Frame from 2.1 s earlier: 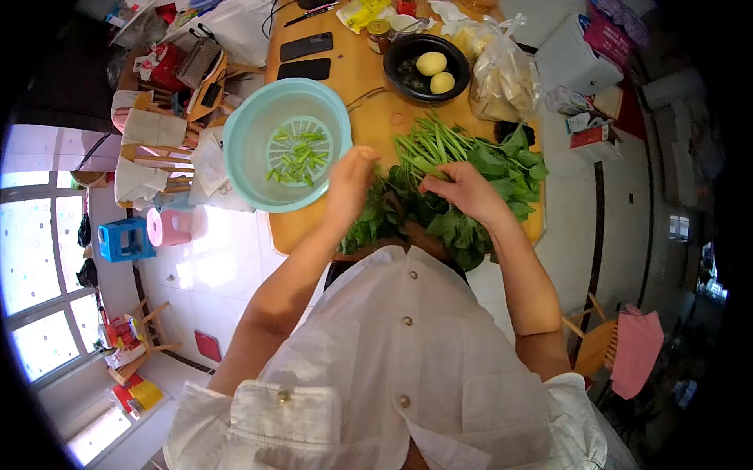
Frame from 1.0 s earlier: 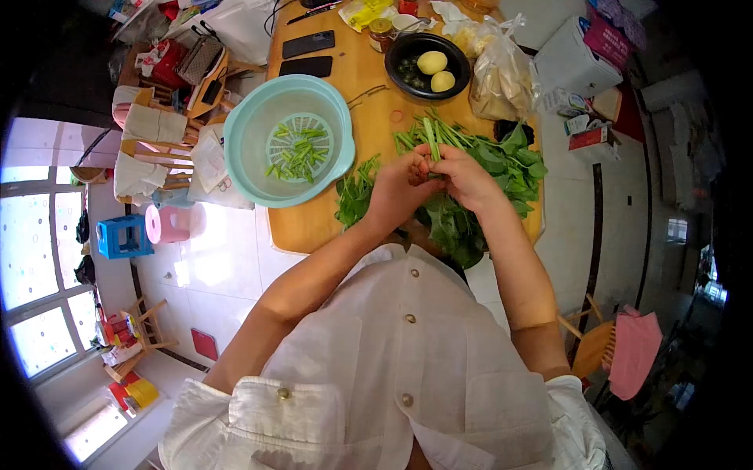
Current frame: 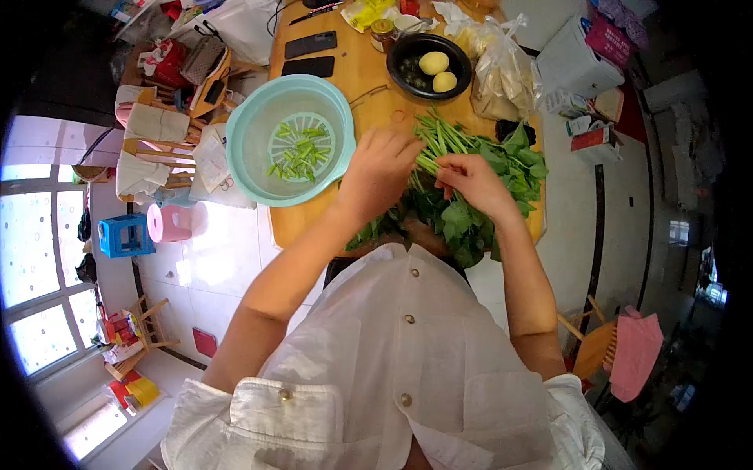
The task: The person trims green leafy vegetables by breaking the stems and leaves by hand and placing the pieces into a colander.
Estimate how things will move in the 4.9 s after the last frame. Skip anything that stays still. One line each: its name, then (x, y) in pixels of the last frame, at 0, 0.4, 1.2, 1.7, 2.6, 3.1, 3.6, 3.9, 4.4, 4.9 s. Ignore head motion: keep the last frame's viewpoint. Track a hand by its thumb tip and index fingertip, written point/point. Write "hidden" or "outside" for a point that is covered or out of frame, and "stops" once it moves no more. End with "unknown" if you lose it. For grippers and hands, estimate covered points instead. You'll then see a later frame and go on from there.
bunch of leafy green stems: hidden hidden hidden hidden (462, 183) (492, 195) (508, 212) (497, 208) stops
left hand: (405, 163)/(416, 140) (406, 179)/(402, 175) (419, 194)/(416, 184) (323, 144)/(329, 143) (402, 213)/(396, 196) (421, 160)/(426, 140) (376, 151)/(372, 148) (422, 189)/(420, 180) (422, 182)/(414, 180) (320, 138)/(314, 133)
right hand: (438, 171)/(434, 177) (445, 180)/(446, 185) (444, 185)/(439, 178) (463, 172)/(462, 178) (448, 162)/(446, 153) (445, 170)/(442, 163) (455, 182)/(458, 182) (440, 188)/(444, 188) (431, 185)/(434, 193) (442, 174)/(439, 173)

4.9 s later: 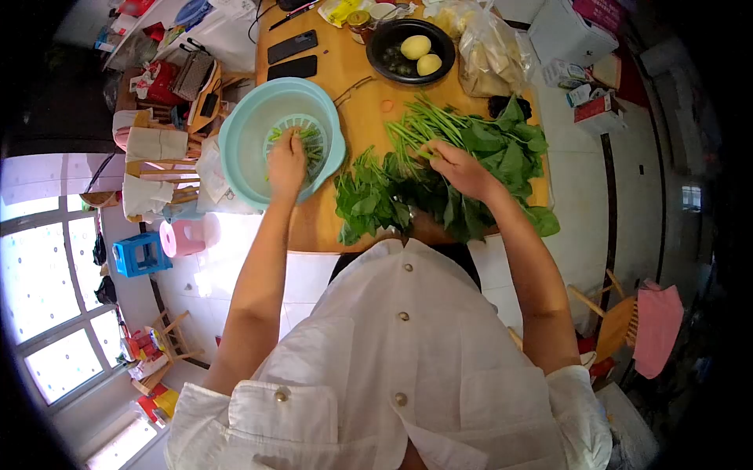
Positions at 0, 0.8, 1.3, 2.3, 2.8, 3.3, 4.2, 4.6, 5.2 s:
bunch of leafy green stems: (492, 190) (473, 209) (472, 201) hidden hidden hidden hidden hidden hidden
bunch of leafy green stems: hidden hidden hidden (493, 183) (484, 176) (488, 184) (485, 202) (489, 196) (478, 200)
left hand: (304, 139)/(299, 134) (410, 177)/(416, 163) (409, 183)/(405, 178) (432, 145)/(440, 127) (421, 154)/(423, 153) (366, 139)/(375, 145) (415, 191)/(419, 196) (357, 154)/(370, 164) (371, 167)/(374, 173)
right hand: (430, 159)/(428, 158) (429, 169)/(427, 175) (427, 170)/(430, 181) (472, 142)/(466, 140) (458, 155)/(458, 147) (454, 169)/(463, 163) (438, 189)/(443, 179) (453, 177)/(456, 175) (446, 175)/(447, 173)

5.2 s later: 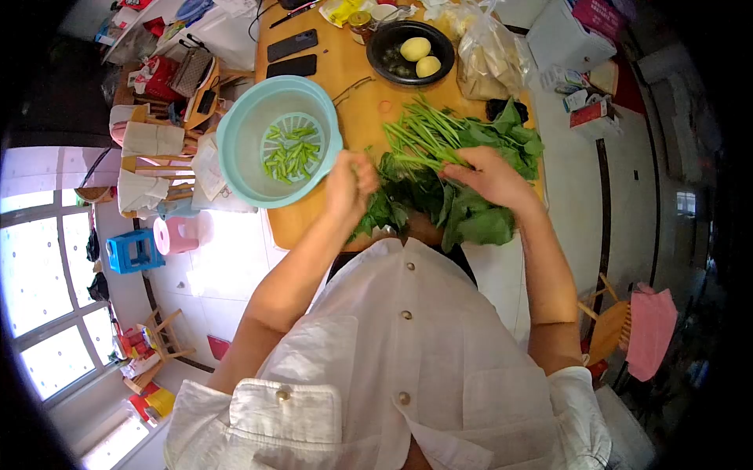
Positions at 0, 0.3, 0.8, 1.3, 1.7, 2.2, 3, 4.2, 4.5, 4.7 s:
bunch of leafy green stems: (475, 200) (476, 186) (473, 197) (391, 198) hidden hidden hidden hidden hidden hidden
bunch of leafy green stems: hidden hidden hidden hidden (437, 170) (456, 176) (472, 182) (465, 191) (465, 194) (415, 201)
left hand: (370, 166)/(373, 171) (396, 171)/(407, 167) (303, 140)/(313, 144) (385, 186)/(387, 164) (389, 201)/(378, 192) (394, 128)/(403, 115) (353, 123)/(357, 131) (404, 169)/(392, 172) (326, 137)/(333, 138) (310, 146)/(299, 131)
right hand: (445, 174)/(446, 172) (440, 185)/(443, 181) (437, 148)/(436, 161) (386, 167)/(379, 159) (416, 154)/(422, 144) (425, 154)/(426, 151) (439, 149)/(439, 149) (426, 163)/(437, 176) (430, 151)/(433, 165) (392, 164)/(402, 154)

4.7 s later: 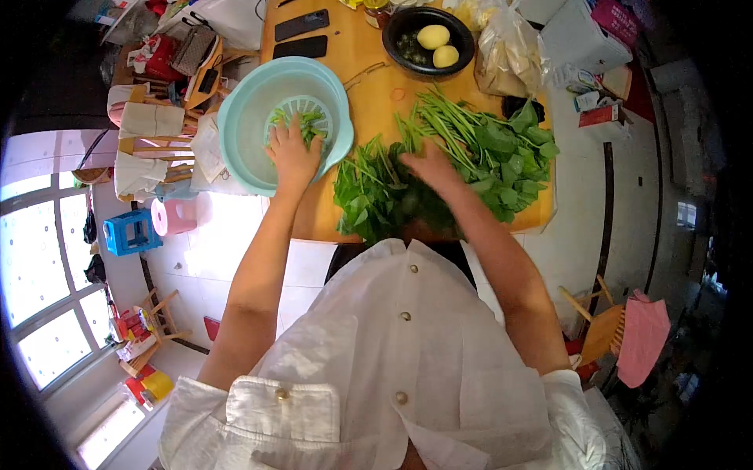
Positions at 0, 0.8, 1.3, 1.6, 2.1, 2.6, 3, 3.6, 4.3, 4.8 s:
bunch of leafy green stems: hidden (477, 176) (491, 190) (485, 197) (477, 201) (403, 198) hidden hidden hidden hidden
bunch of leafy green stems: hidden hidden hidden hidden hidden hidden (459, 161) (488, 191) (478, 204) (477, 201)
left hand: (319, 135)/(307, 117) (409, 162)/(406, 143) (386, 139)/(384, 140) (424, 162)/(427, 165) (353, 132)/(359, 127) (379, 181)/(384, 157) (404, 206)/(407, 187) (404, 168)/(408, 163) (421, 184)/(421, 183) (311, 126)/(314, 121)
right hand: (405, 157)/(415, 147) (448, 151)/(448, 142) (465, 160)/(463, 164) (451, 173)/(452, 172) (451, 159)/(451, 168) (412, 141)/(420, 140) (458, 112)/(447, 118) (457, 174)/(459, 176) (443, 181)/(443, 188) (449, 168)/(447, 178)

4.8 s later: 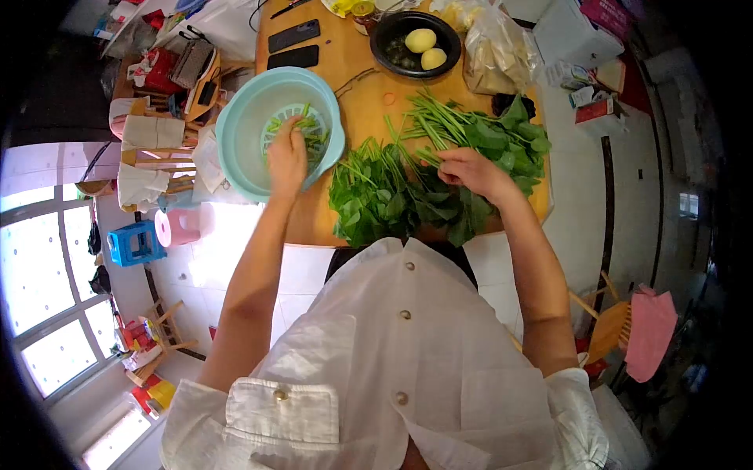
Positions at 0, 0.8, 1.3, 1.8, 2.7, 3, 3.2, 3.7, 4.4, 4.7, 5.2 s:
bunch of leafy green stems: (466, 197) (456, 200) (448, 202) (444, 208) (452, 207) (448, 209) (444, 209) (441, 205) (408, 195) (403, 196) hidden
left hand: (302, 132)/(305, 128) (394, 171)/(387, 166) (395, 166)/(398, 164) (370, 158)/(365, 161) (395, 166)/(400, 168) (397, 195)/(403, 186) (354, 152)/(354, 152) (373, 161)/(371, 146) (384, 173)/(371, 144) (397, 191)/(396, 158) (395, 197)/(389, 177)
right hand: (437, 166)/(435, 176) (420, 174)/(424, 179) (412, 180)/(410, 183) (415, 180)/(413, 185) (414, 184)/(415, 181) (409, 193)/(411, 189) (414, 187)/(412, 185) (427, 161)/(414, 165) (408, 154)/(404, 152) (409, 160)/(411, 151) (412, 158)/(426, 152)

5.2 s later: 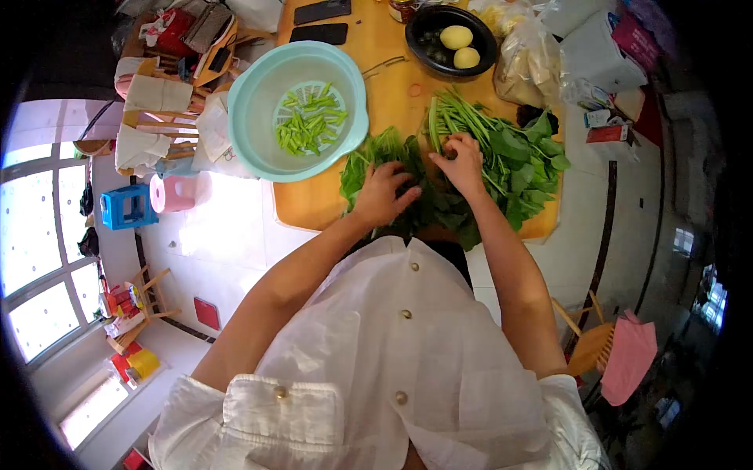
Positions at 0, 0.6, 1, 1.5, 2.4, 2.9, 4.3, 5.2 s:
bunch of leafy green stems: (459, 170) (496, 164) (503, 188) (481, 190) (440, 205) (416, 207) (462, 177) (507, 200)
left hand: (412, 193)/(409, 172) (425, 143)/(426, 136) (411, 119)/(408, 114) (390, 175)/(396, 157) (370, 184)/(378, 173) (369, 202)/(372, 192) (397, 155)/(391, 153) (357, 131)/(359, 119)
right hand: (434, 155)/(449, 151) (505, 159)/(509, 158) (512, 174)/(514, 171) (479, 177)/(486, 167) (444, 134)/(433, 139) (354, 90)/(352, 95) (442, 161)/(440, 152) (499, 173)/(500, 181)

